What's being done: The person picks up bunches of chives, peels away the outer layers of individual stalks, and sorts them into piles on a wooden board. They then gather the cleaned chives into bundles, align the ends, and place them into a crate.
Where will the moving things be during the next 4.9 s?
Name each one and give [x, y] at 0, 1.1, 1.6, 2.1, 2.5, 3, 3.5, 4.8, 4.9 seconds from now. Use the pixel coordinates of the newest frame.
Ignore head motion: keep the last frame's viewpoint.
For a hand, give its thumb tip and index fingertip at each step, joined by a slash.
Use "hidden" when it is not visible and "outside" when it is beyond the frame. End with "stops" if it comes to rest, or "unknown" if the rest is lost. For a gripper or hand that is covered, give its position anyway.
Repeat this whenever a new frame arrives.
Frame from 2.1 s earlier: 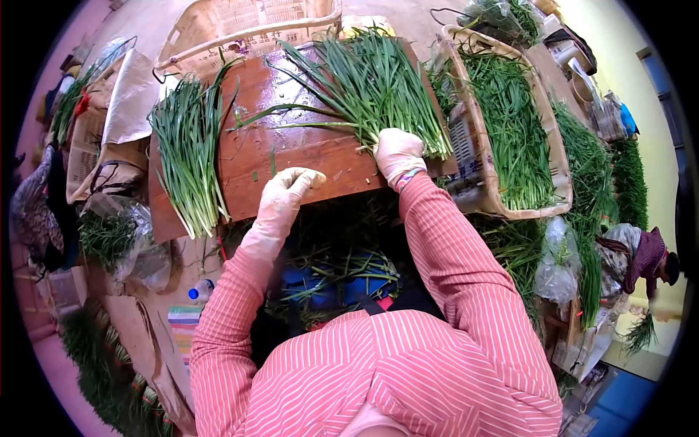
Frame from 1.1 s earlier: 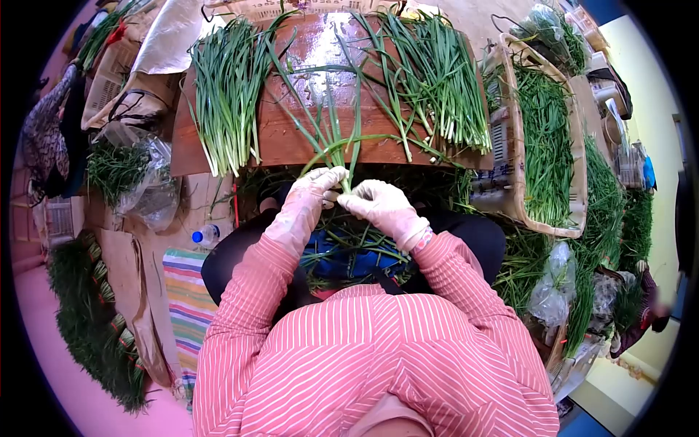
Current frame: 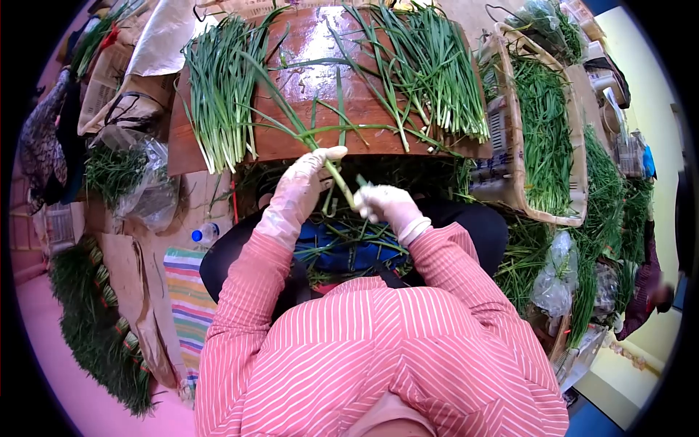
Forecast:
pair of chive stalks: [308, 140] [310, 150] [313, 148] [293, 141] [305, 143] [314, 140] [315, 152] [343, 140] [359, 121]
peeled chive leaf: hidden hidden hidden hidden hidden hidden hidden [369, 96] [416, 133]
left hand: [321, 151]/[338, 152] [333, 161]/[346, 165] [341, 161]/[356, 166] [309, 144]/[336, 142] [321, 146]/[347, 148] [334, 151]/[360, 160] [330, 159]/[335, 159] [347, 174]/[351, 166] [351, 163]/[359, 161]
right hand: [363, 192]/[357, 201] [355, 186]/[356, 196] [351, 180]/[332, 195] [354, 208]/[363, 207] [349, 190]/[342, 195] [336, 197]/[339, 197] [335, 200]/[333, 219] [360, 138]/[358, 130] [375, 167]/[372, 156]

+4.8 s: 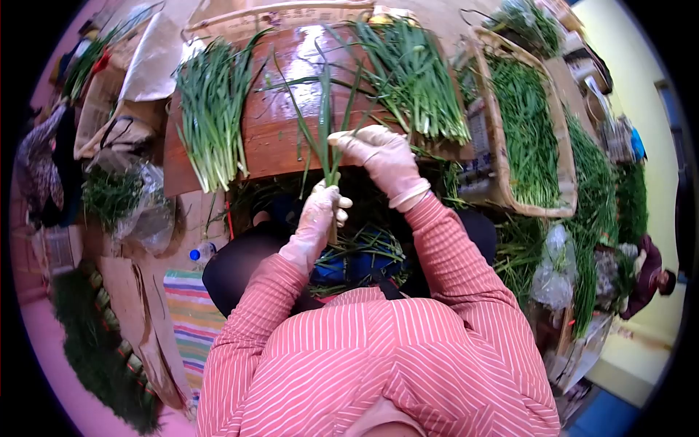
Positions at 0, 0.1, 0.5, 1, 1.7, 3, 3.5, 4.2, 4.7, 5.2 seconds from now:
pair of chive stalks: [327, 153] [340, 134] [351, 133] [356, 107] [368, 164] [223, 132] hidden hidden hidden hidden
single chive stalk: hidden hidden hidden hidden hidden hidden [389, 99] [308, 138] [318, 151] [314, 144]
peeled chive leaf: [348, 109] [395, 140] [557, 296] hidden hidden hidden hidden hidden hidden hidden
left hand: [333, 185]/[337, 177] [336, 174]/[343, 171] [355, 155]/[363, 159] [360, 132]/[366, 136] [382, 197]/[388, 186] [222, 133]/[200, 124] [252, 120]/[250, 116] [312, 152]/[325, 153] [325, 167]/[330, 171] [322, 161]/[332, 163]
right hand: [340, 149]/[339, 141] [355, 174]/[352, 164] [570, 307]/[564, 298] [536, 409]/[537, 406] [377, 226]/[374, 237] [307, 205]/[296, 168] [396, 126]/[408, 126] [343, 216]/[343, 221] [328, 208]/[336, 194] [351, 204]/[344, 217]

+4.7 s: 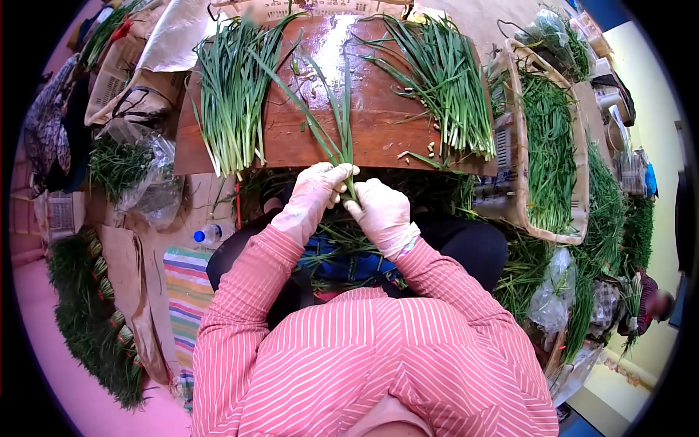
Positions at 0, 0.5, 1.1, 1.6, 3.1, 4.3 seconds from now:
large bunch of chives: [448, 85] [448, 85] [448, 85] [448, 85] [447, 84] [348, 171]
single chive stalk: [343, 149] [340, 142] [333, 140] [356, 162] hidden hidden
left hand: [349, 167]/[354, 172] [347, 160]/[357, 164] [341, 158]/[352, 158] [362, 186]/[363, 187] [238, 122]/[217, 100] [352, 185]/[370, 185]
right hand: [346, 209]/[357, 196] [371, 208]/[362, 220] [376, 238]/[381, 241] [368, 175]/[370, 180] [472, 109]/[504, 110] [381, 227]/[415, 176]

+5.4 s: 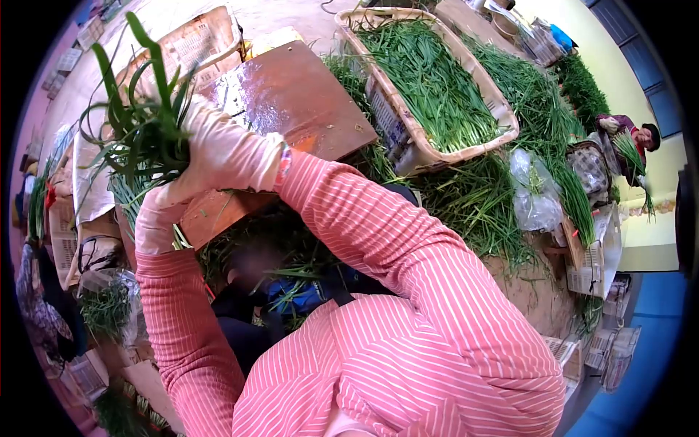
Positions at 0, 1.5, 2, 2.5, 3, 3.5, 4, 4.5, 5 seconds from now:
large bunch of chives: [151, 133] [193, 291] [190, 284] [180, 307] [189, 299] [196, 302] [185, 289] [191, 294] [185, 257]
long loose chive leaf: hidden [198, 131] [198, 131] [198, 131] [198, 131] [198, 131] [172, 133] hidden hidden
left hand: [191, 188]/[189, 168] [158, 316]/[152, 300] [147, 322]/[140, 307] [153, 314]/[150, 291] [154, 313]/[151, 298] [156, 319]/[154, 306] [150, 307]/[151, 295] [145, 317]/[145, 308] [140, 255]/[143, 234]
right hand: [162, 193]/[148, 119] [238, 225]/[248, 218] [267, 192]/[263, 172] [219, 271]/[197, 254] [305, 164]/[300, 164] [252, 155]/[258, 124] [203, 137]/[205, 111] [250, 238]/[241, 235] [215, 176]/[205, 165]

